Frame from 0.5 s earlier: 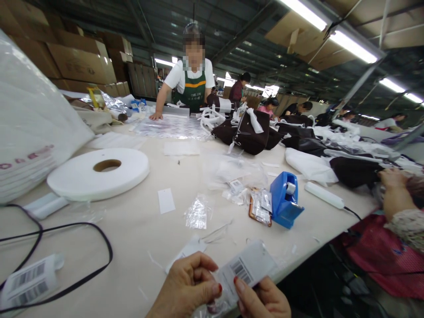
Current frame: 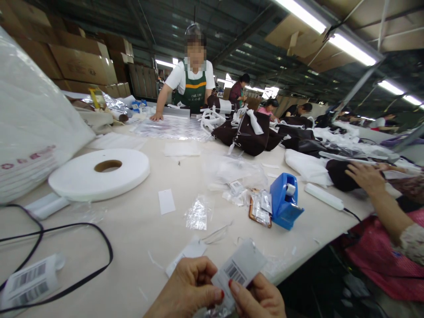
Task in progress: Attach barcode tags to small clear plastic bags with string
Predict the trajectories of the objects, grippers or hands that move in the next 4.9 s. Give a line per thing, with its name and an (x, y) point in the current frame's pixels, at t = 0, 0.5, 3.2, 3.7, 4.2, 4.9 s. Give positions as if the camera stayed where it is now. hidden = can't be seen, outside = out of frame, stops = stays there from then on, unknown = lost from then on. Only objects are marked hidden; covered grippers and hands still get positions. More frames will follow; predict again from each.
white barcode tag with small clear bag and string: (238, 270) (235, 272) hidden (140, 244) (139, 246) (137, 232)

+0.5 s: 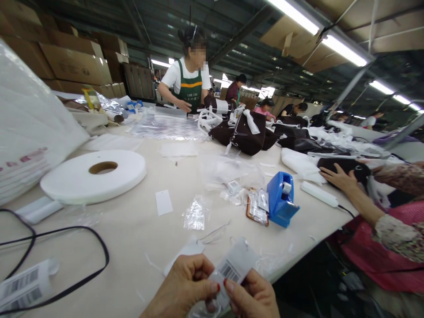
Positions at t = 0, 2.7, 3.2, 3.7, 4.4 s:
white barcode tag with small clear bag and string: (233, 269) hidden (138, 244) (137, 247) (134, 233)

